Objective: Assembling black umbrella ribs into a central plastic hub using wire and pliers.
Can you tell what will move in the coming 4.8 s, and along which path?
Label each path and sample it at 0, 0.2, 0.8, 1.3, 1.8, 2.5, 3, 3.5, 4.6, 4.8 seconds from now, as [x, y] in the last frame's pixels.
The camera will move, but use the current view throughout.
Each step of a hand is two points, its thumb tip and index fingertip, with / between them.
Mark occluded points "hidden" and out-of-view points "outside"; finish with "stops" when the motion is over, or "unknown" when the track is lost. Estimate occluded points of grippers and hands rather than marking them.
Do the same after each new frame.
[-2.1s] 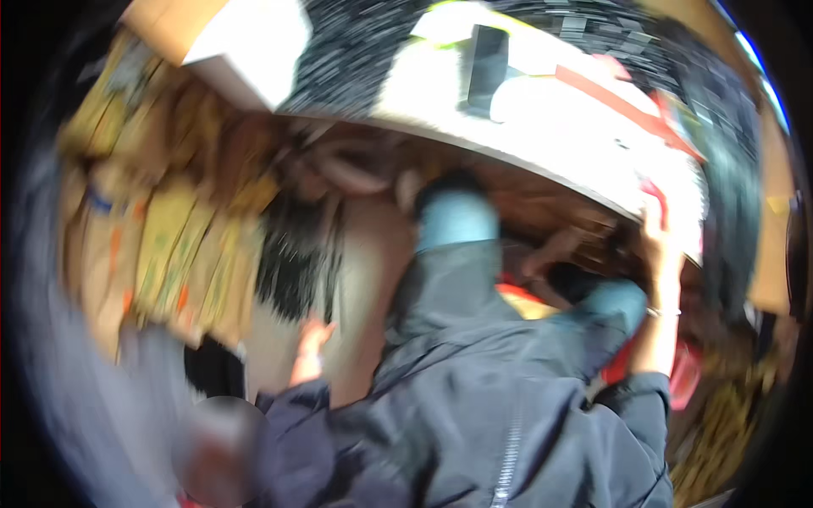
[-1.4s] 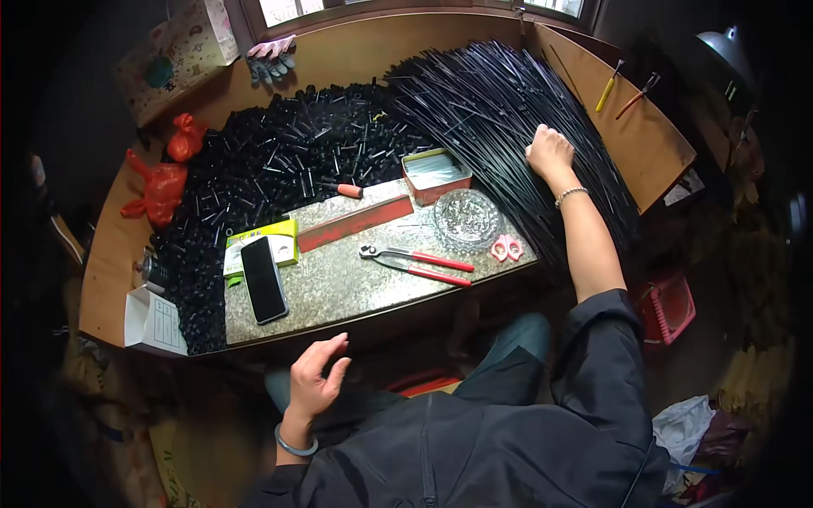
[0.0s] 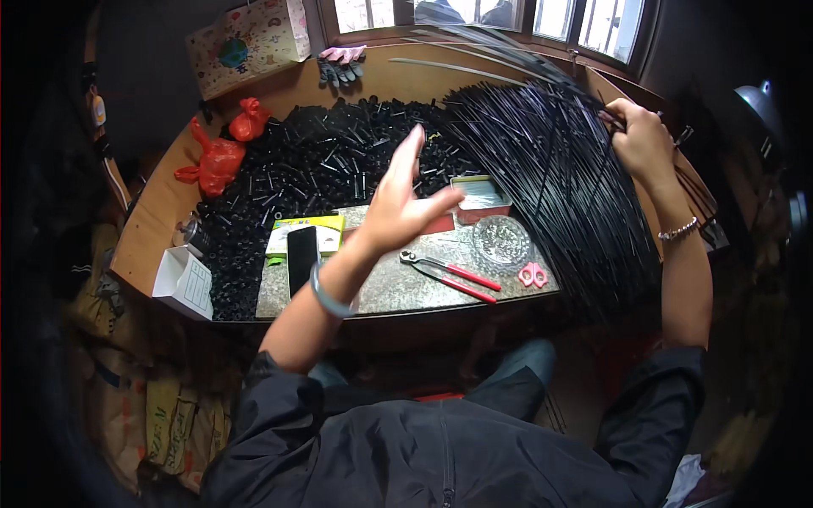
bundle of black umbrella ribs: [559, 79] [505, 109] [391, 200] [375, 228] [385, 228] [414, 211] [447, 233] [402, 287] [400, 311] [403, 312]
left hand: [459, 198]/[419, 138] [523, 156]/[469, 97] [390, 180]/[398, 151] [372, 189]/[396, 168] [391, 203]/[405, 179] [432, 210]/[444, 194] [407, 232]/[423, 221] [416, 301]/[418, 294] [408, 319]/[438, 314] [407, 319]/[440, 313]
right hand: [621, 128]/[608, 111] [579, 144]/[568, 130] [485, 304]/[459, 288] [564, 194]/[572, 188] [587, 173]/[590, 175] [486, 310]/[475, 257] [489, 344]/[483, 354] [429, 335]/[430, 328] [434, 199]/[433, 197] [421, 209]/[424, 206]

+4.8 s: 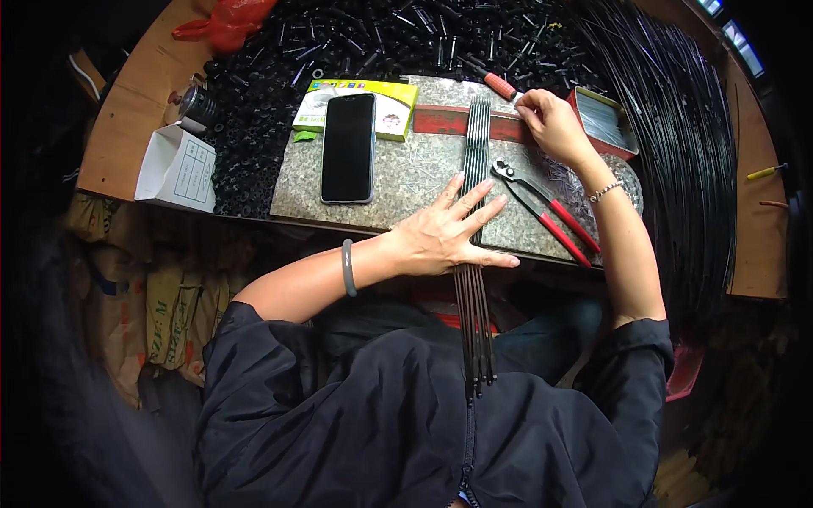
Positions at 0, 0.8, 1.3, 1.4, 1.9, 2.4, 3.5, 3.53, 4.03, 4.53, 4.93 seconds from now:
thin silver wire: [511, 105] [502, 105] [496, 106] [496, 106] [488, 106] [482, 103] hidden hidden hidden hidden hidden
thin silver wire: hidden hidden hidden hidden hidden hidden [589, 119] [589, 119] [501, 108] [495, 109] [489, 108]
right hand: [522, 107]/[524, 105] [514, 109]/[515, 109] [507, 107]/[508, 105] [505, 106]/[506, 103] [504, 107]/[504, 103] [499, 106]/[498, 100] [594, 118]/[598, 115] [597, 114]/[600, 112] [508, 106]/[510, 107] [503, 105]/[507, 110] [499, 101]/[502, 107]

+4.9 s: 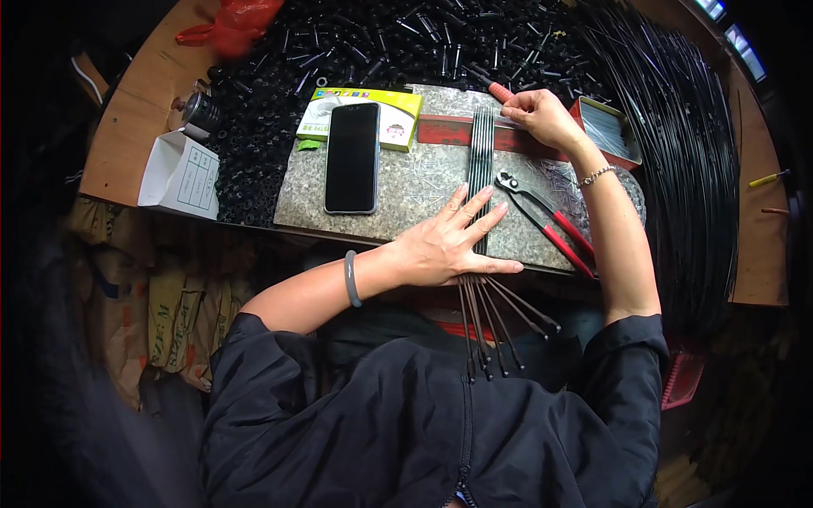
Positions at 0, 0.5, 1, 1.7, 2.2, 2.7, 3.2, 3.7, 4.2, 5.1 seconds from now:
bundle of black umbrella ribs: [479, 241] [479, 240] [479, 240] [480, 235] [496, 245] [495, 261] [483, 249] [495, 257] [497, 256] [479, 221]
thin silver wire: hidden hidden hidden hidden hidden hidden hidden [562, 327] [560, 326] [599, 372]
left hand: [478, 263]/[525, 265] [475, 269]/[525, 265] [474, 252]/[523, 265] [467, 278]/[524, 258] [540, 321]/[578, 280] [521, 324]/[552, 307] [516, 315]/[536, 292] [516, 318]/[532, 297] [520, 322]/[531, 297] [444, 262]/[508, 204]
right hand: [505, 111]/[508, 116] [504, 113]/[506, 118] [500, 110]/[494, 108] [568, 91]/[572, 88] [600, 132]/[605, 127] [598, 134]/[601, 131] [611, 273]/[615, 271] [591, 330]/[600, 330] [582, 335]/[591, 330] [453, 320]/[482, 260]

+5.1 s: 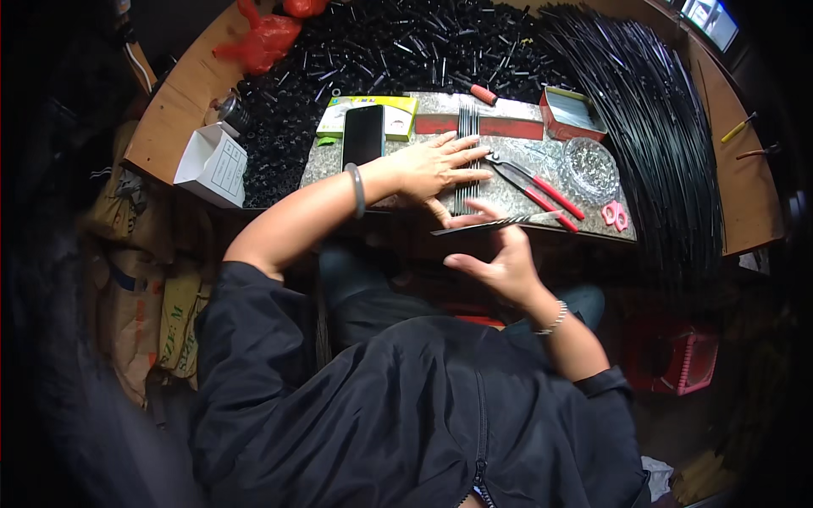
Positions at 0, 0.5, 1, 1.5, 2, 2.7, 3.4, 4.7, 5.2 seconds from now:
bundle of black umbrella ribs: [467, 190] [568, 295] [541, 296] [504, 296] [477, 360] [491, 344] [479, 365] [471, 371] [471, 370]
short black plastic hub: hidden hidden hidden hidden hidden hidden [424, 210] [468, 239] [467, 239]
long black plastic runner hub: hidden hidden hidden hidden hidden hidden [410, 211] [434, 237] [428, 240]
thin silver wire: hidden hidden hidden hidden [504, 241] [526, 232] [493, 244] stops
thin silver wire: hidden hidden hidden hidden [514, 249] [525, 237] [505, 252] [488, 262] [488, 260]
thin silver wire: [589, 281] [608, 308] hidden hidden hidden hidden [474, 360] [469, 365] [469, 365]
left hand: [442, 229]/[490, 174] [512, 274]/[508, 266] [539, 277]/[576, 252] [550, 251]/[576, 191] [418, 97]/[410, 84] [484, 81]/[473, 70] [432, 212]/[449, 225] [466, 241]/[469, 242] [460, 243]/[471, 244]
right hand: [451, 259]/[469, 204] [690, 316]/[670, 311] [481, 259]/[480, 247] [516, 286]/[467, 278] [508, 256]/[481, 273] [520, 243]/[494, 257] [494, 275]/[482, 275] [478, 288]/[464, 287] unknown

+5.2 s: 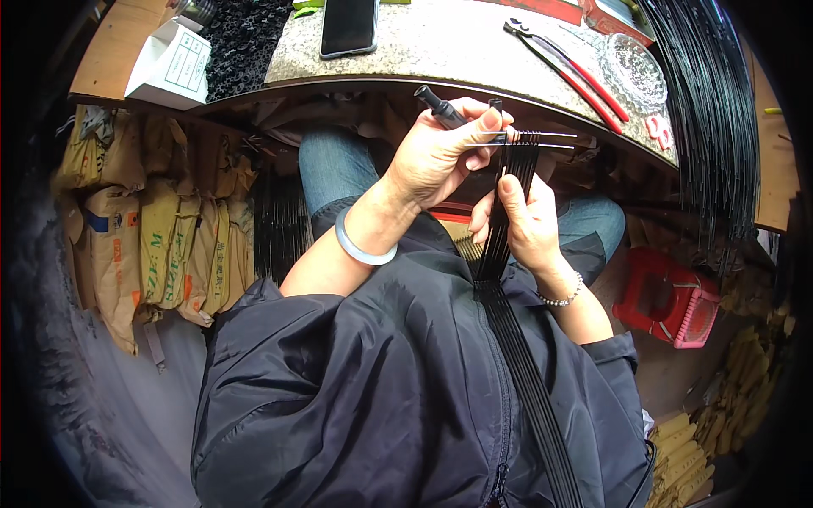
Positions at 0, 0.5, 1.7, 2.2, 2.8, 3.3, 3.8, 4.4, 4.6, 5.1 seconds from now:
long black plastic runner hub: [441, 108] [438, 107] [436, 127] [433, 128] [436, 127] [444, 121] [437, 121] [439, 126] stops
thin silver wire: [531, 133] [531, 130] [525, 130] [520, 134] [514, 132] [517, 133] [518, 131] [520, 129] [526, 129] [530, 133]
left hand: [487, 115]/[500, 119] [489, 112]/[499, 117] [490, 147]/[500, 117] [486, 145]/[498, 120] [489, 147]/[488, 136] stops

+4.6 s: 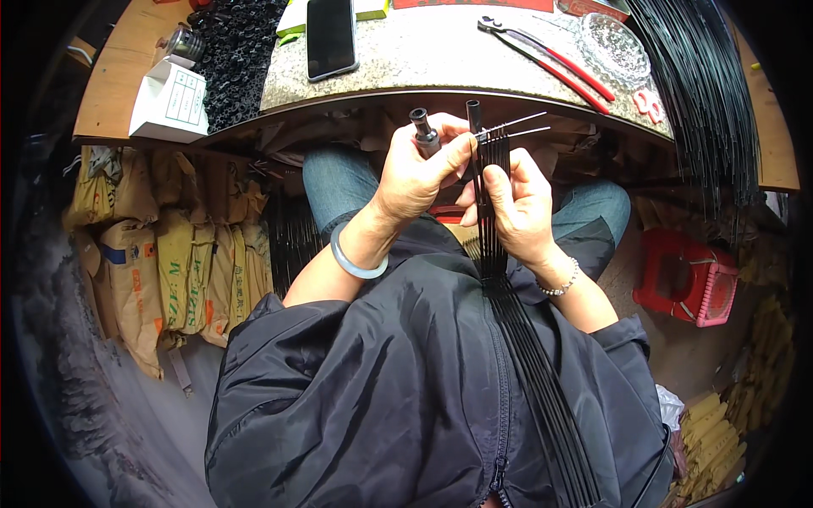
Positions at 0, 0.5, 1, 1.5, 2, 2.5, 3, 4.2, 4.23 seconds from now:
thin silver wire: [514, 133] [517, 138] [504, 138] [497, 138] [508, 140] [506, 137] [505, 135] stops
right hand: [487, 170]/[480, 170] [485, 173]/[472, 168] [500, 170]/[464, 171] [506, 158]/[458, 201] [502, 165]/[459, 188] [493, 168]/[478, 170] [497, 163]/[472, 165] [507, 163]/[465, 206] [506, 164]/[465, 214]

